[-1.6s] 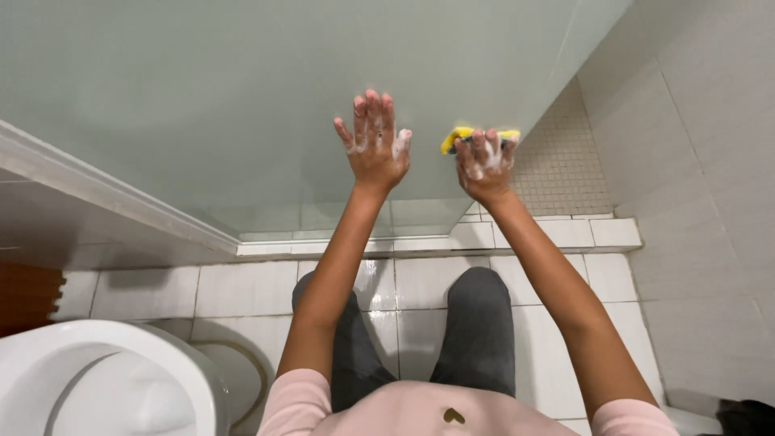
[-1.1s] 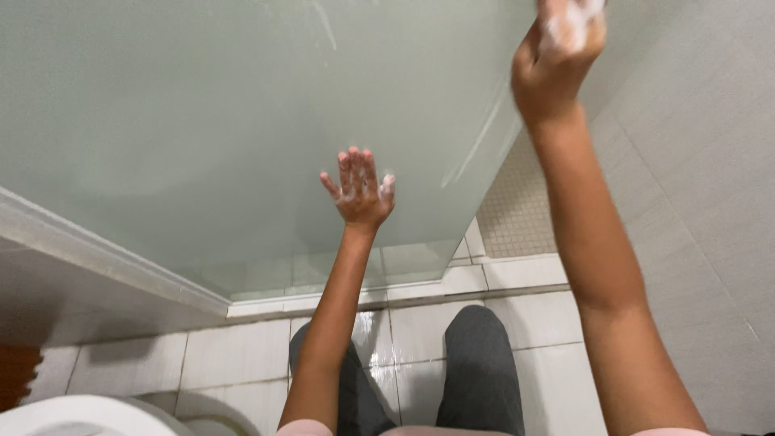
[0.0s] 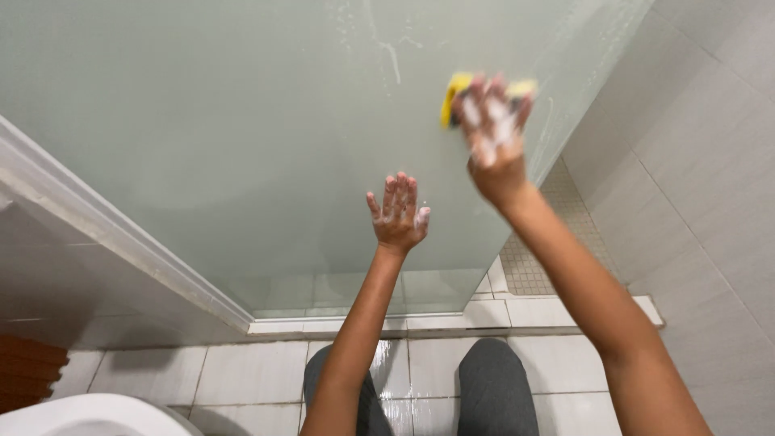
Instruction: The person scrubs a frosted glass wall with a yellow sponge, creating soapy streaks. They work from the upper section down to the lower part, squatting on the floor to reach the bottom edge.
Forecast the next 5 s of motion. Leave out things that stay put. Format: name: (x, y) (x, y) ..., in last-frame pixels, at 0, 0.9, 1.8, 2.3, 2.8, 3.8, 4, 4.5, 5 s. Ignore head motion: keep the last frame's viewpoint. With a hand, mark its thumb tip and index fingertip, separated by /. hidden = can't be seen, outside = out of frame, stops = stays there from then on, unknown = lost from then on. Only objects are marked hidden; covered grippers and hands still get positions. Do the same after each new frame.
yellow sponge with dark scouring pad: (484, 99) (433, 18) (387, 199) (369, 120) outside (353, 135) (248, 145) (141, 196) (340, 200)
left hand: (428, 208)/(415, 178) (403, 223)/(391, 198) (401, 211)/(418, 200) (379, 183)/(408, 170) (310, 12)/outside (376, 155)/(381, 124) (261, 160)/(240, 118) (181, 204)/(117, 188) (347, 208)/(339, 188)
right hand: (477, 123)/(459, 95) (480, 33)/outside (444, 185)/(434, 167) (435, 194)/(417, 181) (416, 180)/(443, 148) (408, 148)/(433, 106) (420, 155)/(443, 114) (424, 156)/(449, 113) (419, 163)/(438, 120)

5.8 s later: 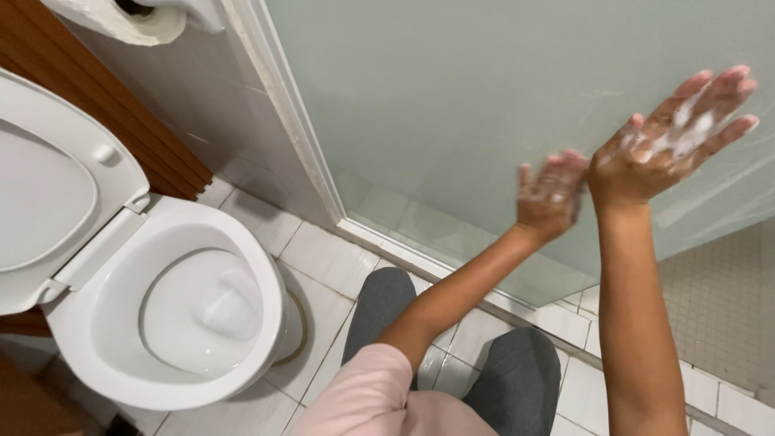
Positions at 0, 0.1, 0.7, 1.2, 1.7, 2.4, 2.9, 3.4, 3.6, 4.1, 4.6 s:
yellow sponge with dark scouring pad: (565, 170) (569, 176) outside outside outside outside (657, 17) (606, 28) (685, 142) (580, 44) (491, 169)
left hand: (578, 184)/(581, 160) (595, 193)/(593, 168) outside outside outside outside (661, 44)/outside (620, 51)/outside (669, 157)/(714, 134) (594, 73)/(584, 28) (499, 178)/(500, 156)
right hand: (639, 113)/(709, 78) (634, 113)/(703, 75) (686, 104)/(702, 49) (711, 34)/outside (715, 18)/outside (731, 16)/outside (687, 52)/outside (721, 151)/outside (735, 159)/outside (711, 183)/(771, 153) (698, 194)/(750, 166)

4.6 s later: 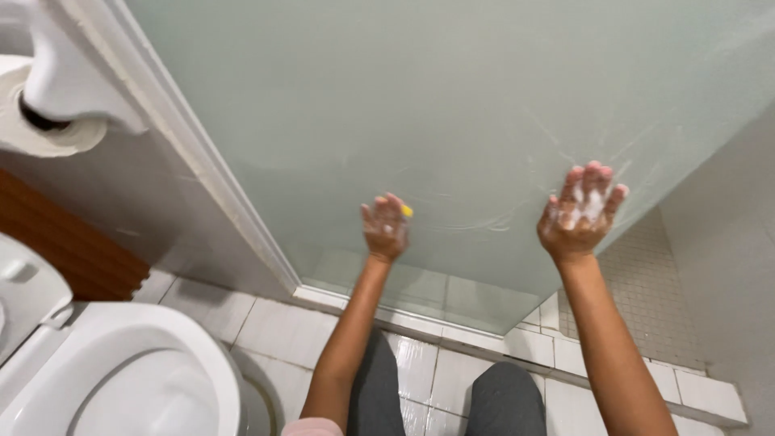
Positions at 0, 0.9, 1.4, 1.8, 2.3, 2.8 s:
yellow sponge with dark scouring pad: (395, 211) (339, 198) (238, 181) (361, 171) (564, 173) (538, 196)
left hand: (405, 218)/(399, 198) (351, 207)/(335, 186) (257, 191)/(224, 169) (385, 187)/(356, 160) (564, 215)/(562, 168) (499, 204)/(510, 167)
right hand: (553, 198)/(576, 168) (558, 198)/(584, 169) (578, 197)/(585, 186) (565, 187)/(596, 162) (567, 216)/(584, 172) (516, 202)/(519, 188)

